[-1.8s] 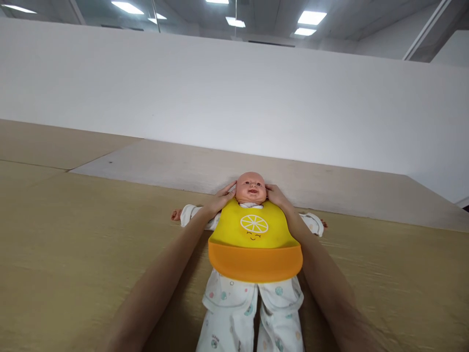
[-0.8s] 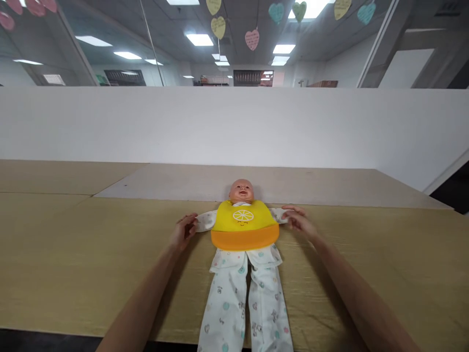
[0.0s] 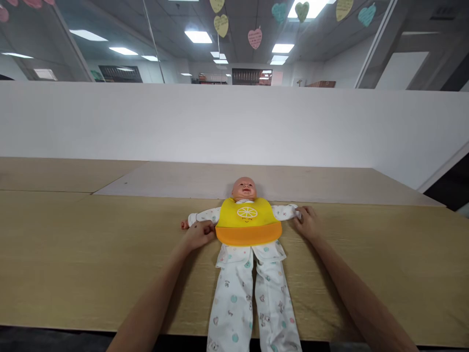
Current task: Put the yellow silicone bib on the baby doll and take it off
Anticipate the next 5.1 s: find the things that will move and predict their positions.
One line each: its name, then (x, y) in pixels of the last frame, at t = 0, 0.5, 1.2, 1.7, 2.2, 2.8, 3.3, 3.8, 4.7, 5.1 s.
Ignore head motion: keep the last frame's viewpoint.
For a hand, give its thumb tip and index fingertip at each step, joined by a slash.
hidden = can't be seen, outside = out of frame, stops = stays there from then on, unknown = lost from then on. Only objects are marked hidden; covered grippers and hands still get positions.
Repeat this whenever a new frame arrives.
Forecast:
left hand: (213, 233)/(212, 235) (207, 224)/(207, 225) (202, 218)/(196, 228) (155, 221)/(160, 223) (175, 220)/(176, 218) (182, 220)/(182, 220) (177, 219)/(178, 219) (176, 219)/(178, 216) (226, 190)/(227, 192) (227, 185)/(235, 191)
right hand: (296, 216)/(296, 209) (293, 220)/(295, 211) (309, 211)/(305, 211) (327, 218)/(322, 214) (325, 216)/(319, 217) (318, 217)/(316, 216) (319, 217)/(316, 216) (319, 217)/(316, 216) (265, 191)/(262, 192) (255, 182)/(248, 190)

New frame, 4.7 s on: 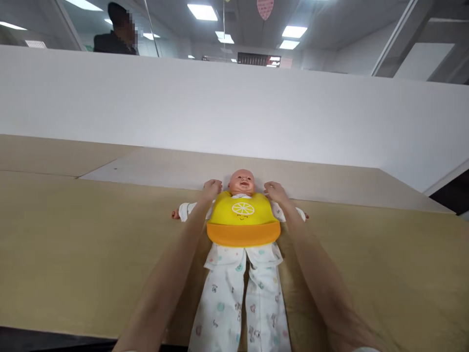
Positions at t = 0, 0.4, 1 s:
yellow silicone bib with orange pocket: (243, 219) (243, 219) (243, 231)
baby doll in white pajamas: (243, 244) (243, 244) (243, 256)
right hand: (265, 188)/(262, 188) (255, 177)/(246, 184) (252, 183)/(247, 183)

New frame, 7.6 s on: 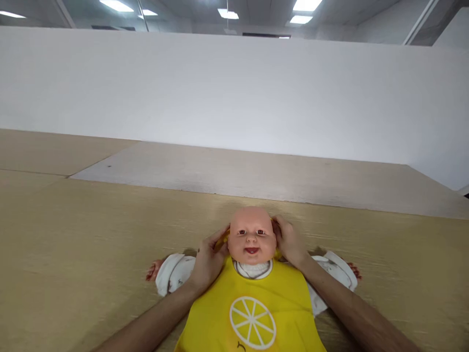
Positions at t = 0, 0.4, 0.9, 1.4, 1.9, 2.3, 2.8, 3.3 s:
yellow silicone bib with orange pocket: (251, 325) (252, 324) (251, 326) (250, 325) (255, 335) (252, 347) outside (439, 347)
left hand: (234, 242)/(234, 226) (232, 241)/(234, 225) (231, 242)/(233, 225) (228, 233)/(222, 220) (223, 261)/(218, 245) (232, 291)/(240, 284) (189, 233)/(194, 219) (207, 222)/(211, 215)
right hand: (272, 222)/(270, 229) (273, 235)/(270, 229) (273, 236)/(269, 230) (281, 221)/(282, 229) (266, 261)/(258, 253) (241, 288)/(240, 277) outside (424, 247)/(428, 249)

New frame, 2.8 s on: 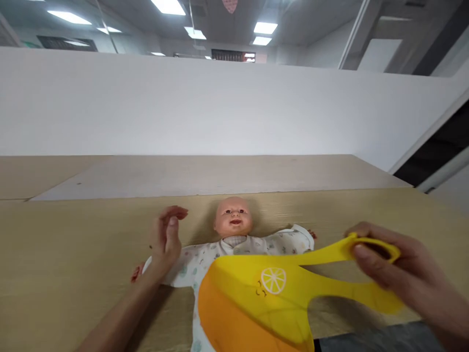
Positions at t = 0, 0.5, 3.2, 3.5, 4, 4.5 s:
yellow silicone bib with orange pocket: (262, 293) (359, 267) (353, 243) stops
baby doll in white pajamas: (234, 269) (234, 269) (242, 265) (242, 264) (239, 251) (233, 224)
left hand: (174, 218)/(178, 209) (190, 213)/(193, 207) (206, 260)/(222, 248) (211, 260)/(224, 246) (210, 247)/(215, 237) (208, 218)/(210, 215)
right hand: (343, 252)/(344, 254) (354, 207)/(357, 208) (270, 250)/(260, 239) (273, 246)/(258, 237) (264, 233)/(255, 225) (254, 211)/(250, 205)

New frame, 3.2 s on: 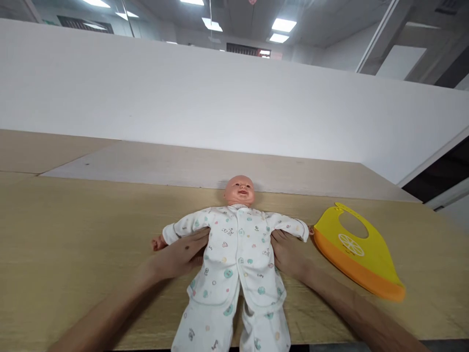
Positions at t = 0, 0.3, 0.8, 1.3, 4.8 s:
baby doll in white pajamas: (238, 262) (239, 262) (236, 249) (233, 222) (234, 219)
left hand: (204, 253)/(221, 243) (209, 254)/(223, 242) (209, 241)/(214, 232) (209, 212)/(211, 210) (205, 236)/(208, 231)
right hand: (268, 250)/(259, 239) (272, 247)/(258, 236) (263, 233)/(255, 224) (255, 210)/(252, 204) unknown

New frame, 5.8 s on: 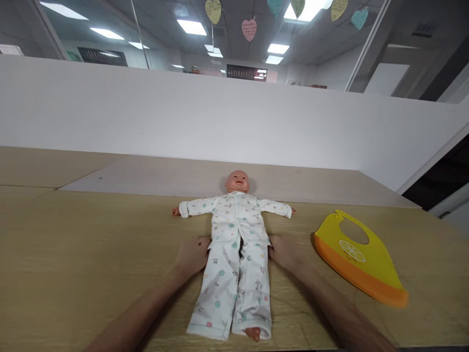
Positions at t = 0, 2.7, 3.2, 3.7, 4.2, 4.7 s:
right hand: (270, 244)/(271, 250) (256, 219)/(257, 212) (257, 220)/(256, 215) (269, 217)/(271, 229) (284, 216)/(282, 217) (269, 222)/(267, 222)

